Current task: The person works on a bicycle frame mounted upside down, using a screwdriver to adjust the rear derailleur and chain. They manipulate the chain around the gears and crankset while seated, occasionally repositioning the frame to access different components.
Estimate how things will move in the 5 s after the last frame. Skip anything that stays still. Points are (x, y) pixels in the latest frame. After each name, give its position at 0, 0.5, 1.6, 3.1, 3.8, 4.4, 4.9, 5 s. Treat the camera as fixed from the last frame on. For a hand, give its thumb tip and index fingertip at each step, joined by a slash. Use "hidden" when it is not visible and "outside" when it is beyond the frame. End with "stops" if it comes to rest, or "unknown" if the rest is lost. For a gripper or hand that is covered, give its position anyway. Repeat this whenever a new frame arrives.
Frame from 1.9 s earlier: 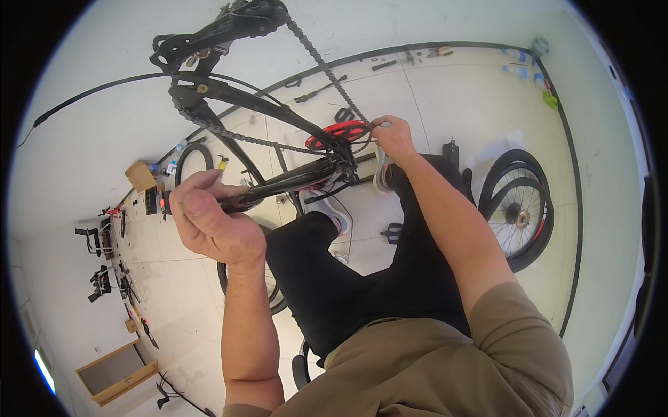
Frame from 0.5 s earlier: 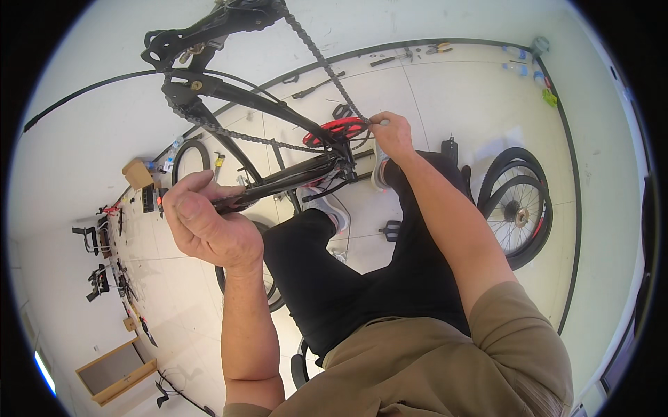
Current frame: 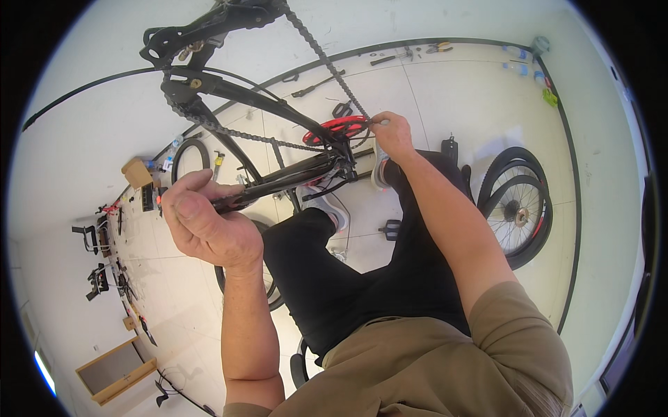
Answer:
bicycle chain: (334, 72) (338, 71) (338, 73) (337, 71) (327, 75) (325, 76) (318, 71) (317, 73)
left hand: (176, 198)/(199, 171) (177, 197)/(200, 170) (175, 198)/(200, 170) (170, 198)/(200, 170) (189, 226)/(201, 186) (311, 222)/(306, 212) (307, 159)/(289, 149) (312, 153)/(297, 146)
right hand: (371, 125)/(375, 123) (372, 133)/(367, 126) (372, 126)/(373, 124) (373, 139)/(369, 127) (364, 144)/(363, 134) stops

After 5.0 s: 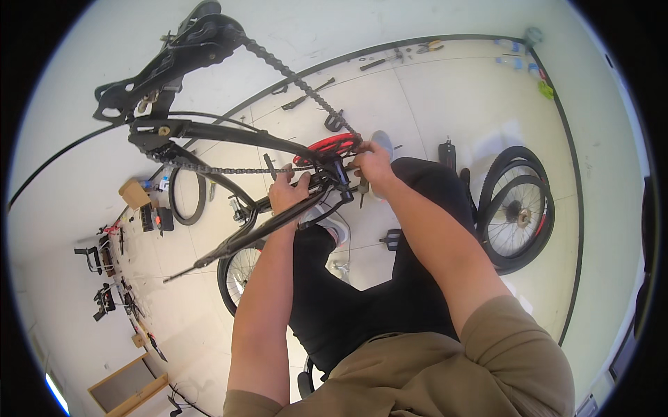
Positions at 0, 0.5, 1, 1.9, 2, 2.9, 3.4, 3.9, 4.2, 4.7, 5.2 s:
bicycle chain: (304, 87) (303, 96) (326, 85) (351, 75) (349, 74) (353, 71) (347, 76) (336, 82) (327, 83) (315, 82) (316, 83)
left hand: (305, 172)/(290, 165) (268, 175)/(271, 172) (261, 182)/(261, 177) (262, 183)/(262, 179) (261, 182)/(261, 178) (259, 179)/(262, 176) (260, 174)/(272, 170) (253, 170)/(276, 164) (252, 163)/(280, 161) (269, 153)/(287, 153) (274, 150)/(291, 153)

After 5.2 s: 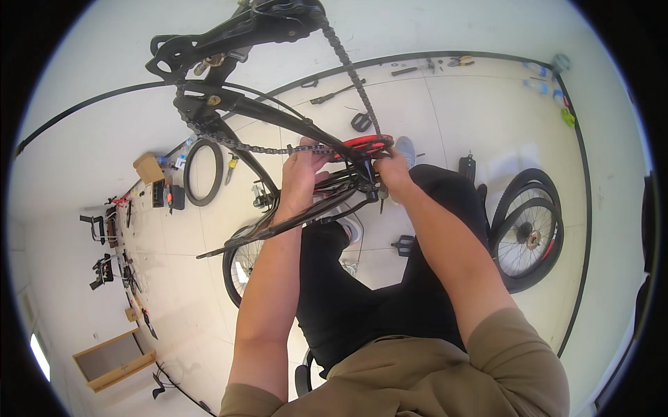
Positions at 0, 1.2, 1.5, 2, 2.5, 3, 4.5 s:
grey-handled screwdriver: (383, 192) (395, 148) (392, 149) (401, 143) (414, 128) (373, 104) (387, 116)
left hand: (307, 140)/(322, 146) (298, 137)/(317, 145) (298, 136)/(317, 145) (298, 135)/(319, 145) (311, 134)/(329, 145) (320, 131)/(332, 140) (353, 154)/(342, 146)
right hand: (375, 163)/(374, 149) (376, 144)/(380, 134) (375, 145)/(378, 135) (393, 142)/(386, 131) (383, 99)/(388, 98) (339, 119)/(330, 118) (340, 130)/(337, 127)

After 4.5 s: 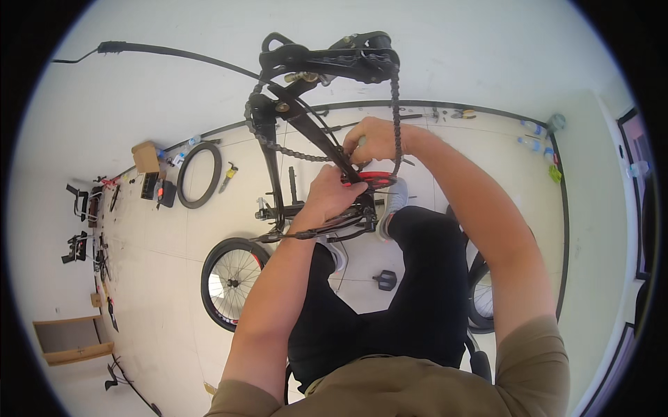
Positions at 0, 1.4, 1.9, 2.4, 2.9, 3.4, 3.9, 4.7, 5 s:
black and red bicycle frame: (353, 205) (348, 207) (342, 226) (340, 234) (354, 213) (347, 207) (357, 213) (336, 242) (335, 242)
bicycle chain: (397, 117) (392, 122) (397, 129) stops
grey-handled screwdriver: (401, 157) (421, 185) (416, 183) (459, 205) (478, 329) (470, 343) (501, 316) (469, 305) (434, 199)
left hand: (361, 186)/(351, 177) (308, 229)/(304, 220) (304, 196)/(296, 187) (315, 161)/(309, 165) (290, 140)/(276, 147) (264, 136)/(255, 147) (279, 136)/(267, 149) (330, 160)/(302, 163) (340, 165)/(308, 169)
right hand: (358, 162)/(354, 159) (372, 168)/(378, 176) (374, 161)/(383, 168) (475, 162)/(467, 166) (493, 299)/(484, 299) (490, 313)/(482, 307) (510, 308)/(501, 306) (455, 295)/(447, 280) (417, 199)/(421, 188)

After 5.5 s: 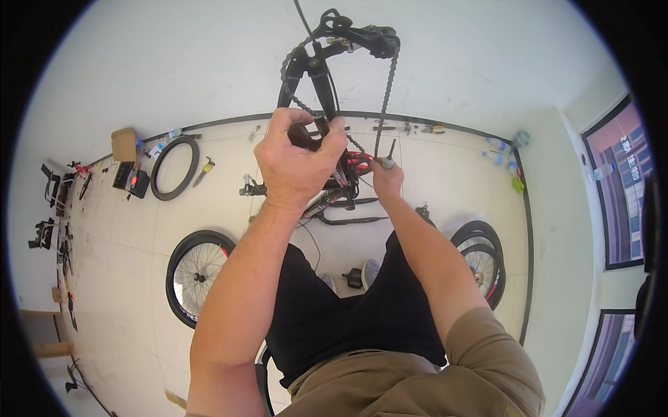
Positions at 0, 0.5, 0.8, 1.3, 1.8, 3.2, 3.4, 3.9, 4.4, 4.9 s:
black and red bicycle frame: (334, 186) (328, 198) (328, 196) (328, 196) (330, 197) (342, 183) (344, 183) (348, 181) stops
grey-handled screwdriver: (387, 164) (400, 157) (391, 159) (377, 168) (376, 170) (384, 217) (362, 220) (361, 215) (361, 207) (359, 199)
left hand: (338, 123)/(312, 124) (345, 119)/(314, 122) (343, 122)/(314, 123) (344, 118)/(313, 122) (343, 120)/(312, 124) (332, 112)/(307, 117) (324, 112)/(298, 116) (317, 106)/(296, 117) (318, 104)/(293, 108) (314, 104)/(291, 111)
right hand: (373, 162)/(376, 160) (382, 156)/(382, 159) (376, 158)/(376, 160) (373, 168)/(373, 154) (372, 172)/(369, 156) (370, 212)/(370, 214) (349, 220)/(352, 223) (357, 223)/(354, 224) (355, 218)/(355, 211) (358, 208)/(360, 200)

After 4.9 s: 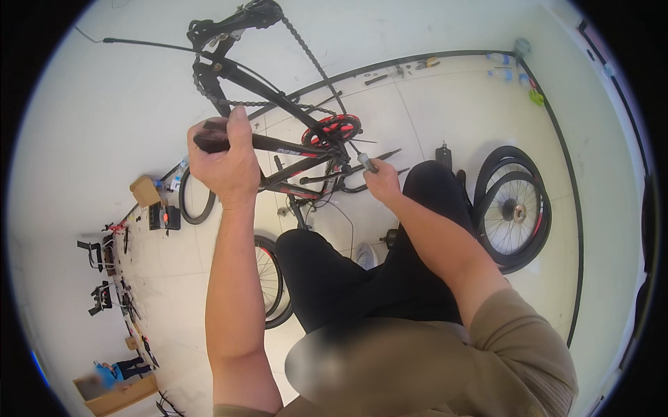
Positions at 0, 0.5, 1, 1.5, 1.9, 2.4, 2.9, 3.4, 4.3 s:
black and red bicycle frame: (310, 156) (316, 157) (315, 157) (294, 165) (280, 190) (251, 193) (253, 199) (298, 168) (299, 164)
grey-handled screwdriver: (365, 162) (362, 164) (364, 165) (380, 168) (389, 169) (397, 160) (397, 163) (385, 170) (333, 192)
left hand: (240, 108)/(227, 123) (234, 122)/(222, 133) (231, 125)/(224, 135) (263, 119)/(245, 130) (272, 117)/(251, 123) (287, 96)/(258, 110) (282, 98)/(253, 111) (259, 106)/(235, 118) (253, 108)/(233, 123)
right hand: (367, 171)/(367, 162) (362, 174)/(364, 166) (364, 176)/(367, 169) (366, 169)/(372, 179) (378, 166)/(383, 179) (385, 160)/(383, 159) (384, 164)/(382, 162) (371, 174)/(369, 172) (311, 187)/(320, 198)

